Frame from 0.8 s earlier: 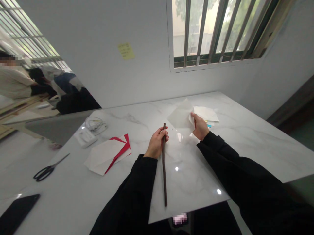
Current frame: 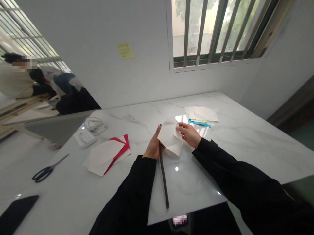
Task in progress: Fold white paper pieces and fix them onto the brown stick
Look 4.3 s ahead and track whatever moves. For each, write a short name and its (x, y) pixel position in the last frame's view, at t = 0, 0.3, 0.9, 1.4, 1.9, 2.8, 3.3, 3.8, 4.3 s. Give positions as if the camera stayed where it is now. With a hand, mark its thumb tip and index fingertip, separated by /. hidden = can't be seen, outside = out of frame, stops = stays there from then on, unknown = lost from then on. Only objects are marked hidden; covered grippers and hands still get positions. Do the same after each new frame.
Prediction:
brown stick: (163, 167) (162, 166) (162, 165) (159, 171) (160, 171) (159, 172) (154, 167) (160, 165) (160, 165)
white paper piece: (171, 137) (172, 136) (171, 138) (175, 137) (173, 136) (173, 134) (177, 133) (178, 135) (176, 133)
left hand: (161, 125)/(168, 133) (159, 125)/(164, 133) (167, 128)/(164, 127) (174, 135)/(171, 130) (174, 136)/(170, 131) (174, 136)/(171, 133) (162, 135)/(157, 127) (168, 138)/(171, 126) (172, 139)/(174, 135)
right hand: (175, 128)/(176, 125) (176, 126)/(176, 124) (172, 133)/(171, 127) (174, 128)/(174, 125) (174, 129)/(174, 127) (172, 132)/(171, 129) (177, 126)/(176, 124) (176, 128)/(175, 125) (175, 129)/(174, 127)

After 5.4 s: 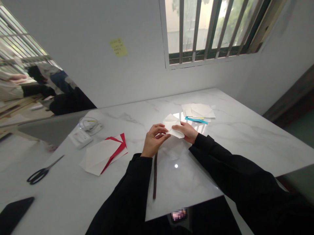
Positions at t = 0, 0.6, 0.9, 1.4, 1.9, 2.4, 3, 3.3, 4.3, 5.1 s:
brown stick: (156, 163) (156, 163) (156, 163) (156, 163) (156, 163) (156, 163) (147, 156) stops
white paper piece: (173, 127) (166, 129) (164, 133) (165, 133) (166, 131) (166, 137) (163, 136) stops
left hand: (171, 135)/(167, 132) (161, 131)/(157, 131) (160, 135)/(156, 135) (161, 141)/(162, 140) (160, 138)/(159, 138) (162, 145)/(164, 136) (150, 143)/(148, 129) (160, 145)/(160, 136) (162, 147)/(162, 148) (161, 145)/(161, 145)
right hand: (171, 127)/(171, 124) (173, 127)/(168, 123) (171, 141)/(164, 133) (172, 140)/(168, 135) (173, 134)/(168, 133) (175, 138)/(170, 138) (175, 141)/(171, 140) (174, 142)/(170, 139) (175, 142)/(172, 143) (176, 143)/(174, 139)

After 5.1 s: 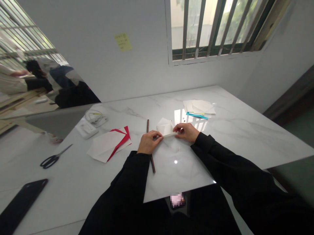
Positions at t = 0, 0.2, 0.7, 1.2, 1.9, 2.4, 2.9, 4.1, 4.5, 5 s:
left hand: (162, 138)/(162, 137) (162, 136)/(162, 137) (162, 138)/(162, 137) (164, 140)/(164, 139) (165, 139)/(163, 137) (164, 137)/(162, 139) (164, 134)/(165, 132) stops

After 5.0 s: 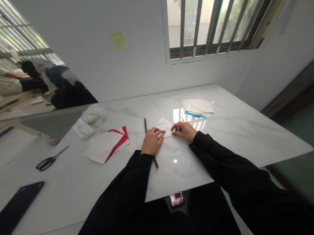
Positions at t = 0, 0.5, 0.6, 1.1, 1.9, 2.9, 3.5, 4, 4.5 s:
white paper piece: (165, 128) (165, 128) (165, 128) (167, 129) (170, 132) (170, 135) stops
left hand: (163, 134)/(166, 132) (162, 135)/(165, 132) (162, 135)/(165, 132) (164, 135)/(165, 134) (163, 136)/(168, 136) (169, 138)/(168, 135) stops
right hand: (173, 134)/(171, 131) (173, 133)/(170, 134) (174, 133)/(171, 133) (172, 132)/(170, 131) (176, 132)/(173, 118) (171, 133)/(168, 130) (173, 134)/(169, 131) (179, 133)/(175, 132) (180, 131)/(174, 130)

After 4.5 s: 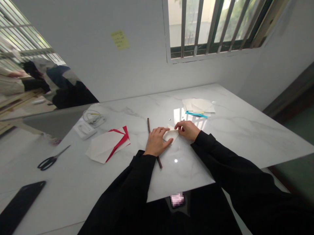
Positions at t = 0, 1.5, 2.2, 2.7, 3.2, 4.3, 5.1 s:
right hand: (180, 131)/(175, 130) (178, 129)/(176, 126) (178, 128)/(177, 126) (177, 127)/(172, 124) (177, 129)/(169, 126) (173, 128)/(169, 127) (175, 133)/(172, 129)

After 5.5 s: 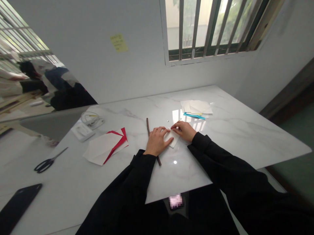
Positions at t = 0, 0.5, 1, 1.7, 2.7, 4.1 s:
white paper piece: (172, 138) (172, 138) (173, 138) (173, 139) (171, 136) (167, 131)
left hand: (172, 138)/(170, 132) (172, 138)/(170, 132) (173, 139)/(172, 133) (173, 139)/(172, 130) (173, 139)/(169, 124) (168, 129)/(166, 125)

